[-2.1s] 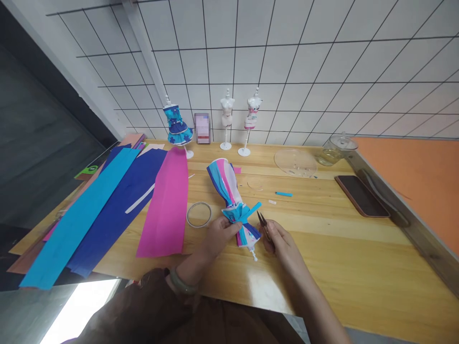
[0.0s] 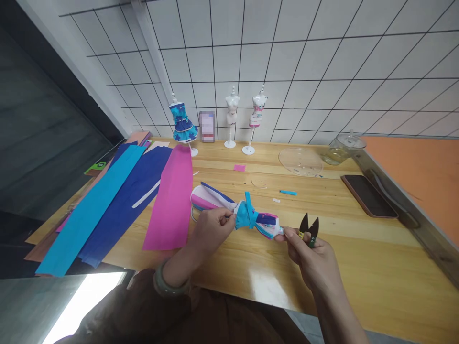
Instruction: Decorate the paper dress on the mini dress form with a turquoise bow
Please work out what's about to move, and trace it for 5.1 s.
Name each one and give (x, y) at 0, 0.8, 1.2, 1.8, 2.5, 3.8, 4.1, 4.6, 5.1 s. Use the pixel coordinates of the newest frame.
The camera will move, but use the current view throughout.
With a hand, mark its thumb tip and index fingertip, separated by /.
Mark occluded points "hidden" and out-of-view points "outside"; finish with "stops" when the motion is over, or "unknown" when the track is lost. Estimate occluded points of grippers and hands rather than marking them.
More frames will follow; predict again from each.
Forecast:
mini dress form with striped paper dress: (240, 212) (242, 218) (243, 218) (249, 207) (251, 212) (252, 255) (253, 257) (258, 268) (263, 277)
thread snips: (309, 230) (311, 233) (312, 232) (315, 230) (327, 228) (276, 245) (274, 248) hidden hidden
left hand: (236, 217)/(234, 227) (240, 219)/(235, 225) (239, 219)/(234, 226) (232, 217)/(228, 220) (239, 216)/(249, 205) (238, 254)/(259, 235) (238, 258)/(261, 231) (244, 270)/(265, 235) (250, 280)/(271, 243)
right hand: (286, 231)/(280, 231) (287, 233)/(282, 234) (290, 233)/(284, 237) (296, 227)/(290, 235) (303, 229)/(298, 238) (282, 244)/(271, 242) (280, 247)/(269, 247) (281, 262)/(273, 270) (287, 273)/(277, 289)

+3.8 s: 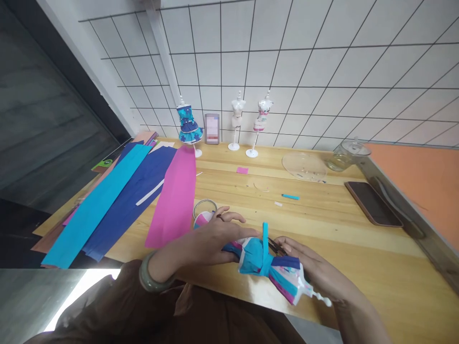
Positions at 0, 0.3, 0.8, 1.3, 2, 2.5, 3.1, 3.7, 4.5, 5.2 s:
mini dress form with striped paper dress: (253, 256) (254, 258) (257, 270) (261, 280) (261, 286) (258, 281) (253, 242) (264, 209) (237, 217) (234, 152)
thread snips: (277, 247) (275, 250) hidden hidden hidden hidden (295, 222) (303, 232) hidden hidden
short turquoise paper offcut: hidden hidden hidden hidden hidden (267, 257) (270, 231) stops
left hand: (239, 255)/(260, 237) (239, 258)/(263, 232) (244, 270)/(266, 237) (250, 281)/(272, 246) (248, 283)/(274, 253) (248, 278)/(272, 250) (240, 241)/(253, 217) (257, 223)/(254, 180) (226, 220)/(251, 185) (185, 175)/(193, 172)
right hand: (283, 247)/(272, 245) (282, 250)/(270, 250) (282, 264)/(273, 273) (287, 276)/(276, 291) (290, 283)/(267, 285) unknown

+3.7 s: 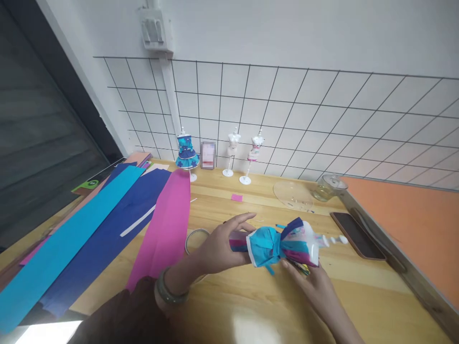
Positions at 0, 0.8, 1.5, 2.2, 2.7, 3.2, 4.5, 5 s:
mini dress form with striped paper dress: (264, 246) (239, 256) (232, 182) (224, 188) stops
left hand: (259, 264)/(253, 215) (230, 264)/(251, 221) (181, 204)/(189, 200) (187, 207)/(192, 201) (189, 208)/(192, 201) (192, 208)/(195, 202) (194, 208)/(192, 202) (193, 210)/(189, 201)
right hand: (285, 263)/(283, 249) (248, 233)/(260, 191) (237, 173)/(252, 156) (226, 180)/(239, 161) (236, 180)/(250, 162) (271, 253)/(273, 230) (241, 261)/(238, 246) (199, 258)/(199, 260)

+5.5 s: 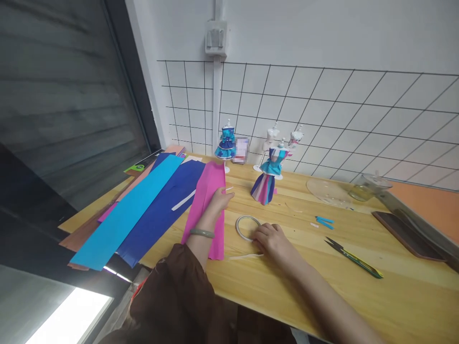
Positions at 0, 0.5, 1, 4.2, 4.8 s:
thin roll of tape: (248, 227) (303, 233) stops
pink paper sheet: (204, 201) (204, 201) (206, 202) (154, 170) (159, 186)
left hand: (236, 193)/(227, 188) (233, 197)/(226, 189) (216, 201)/(217, 195) (151, 157)/(150, 157) (164, 186)/(165, 170)
right hand: (254, 239)/(254, 243) (307, 251)/(302, 248) (307, 236)/(303, 233) unknown

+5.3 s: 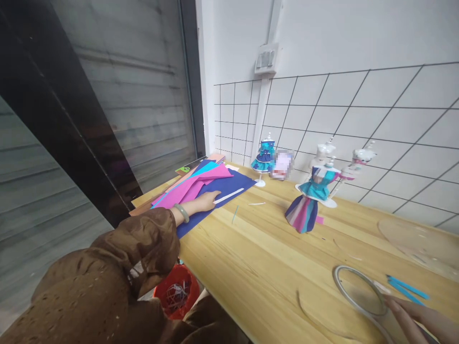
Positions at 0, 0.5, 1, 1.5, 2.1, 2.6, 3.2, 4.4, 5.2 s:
long white paper strip: (229, 196) (227, 195) (251, 205) (240, 209) (240, 209) (248, 202) (239, 190) (249, 194) (249, 194)
left hand: (213, 205)/(222, 194) (214, 203)/(221, 192) (230, 218)/(245, 217) (283, 276)/(302, 266) (286, 239)/(291, 235) (230, 206)/(236, 199) (227, 200)/(230, 190) (254, 200)/(261, 193) (265, 201)/(268, 187)

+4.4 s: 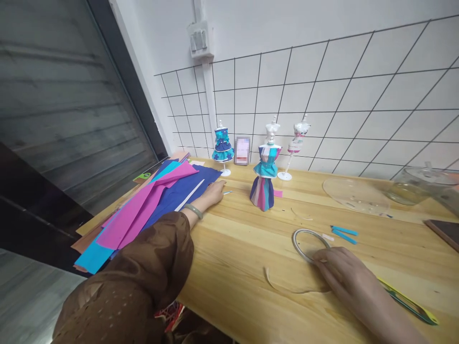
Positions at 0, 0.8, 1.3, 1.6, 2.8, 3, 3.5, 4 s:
mini dress form with striped paper dress: (265, 176) (265, 176) (265, 176) (265, 176) (263, 176) (260, 180) (259, 188) (261, 193)
left hand: (221, 192)/(227, 183) (228, 191)/(229, 176) (259, 173)/(250, 150) (250, 189)/(240, 171) (271, 180)/(248, 161) (269, 181)/(246, 161) (268, 184)/(260, 167) (273, 192)/(253, 164)
right hand: (318, 264)/(312, 263) (316, 258)/(311, 250) (323, 258)/(317, 244) (321, 260)/(315, 247) (322, 258)/(317, 247) (323, 258)/(318, 248) (300, 245)/(296, 240) (268, 190)/(264, 190)

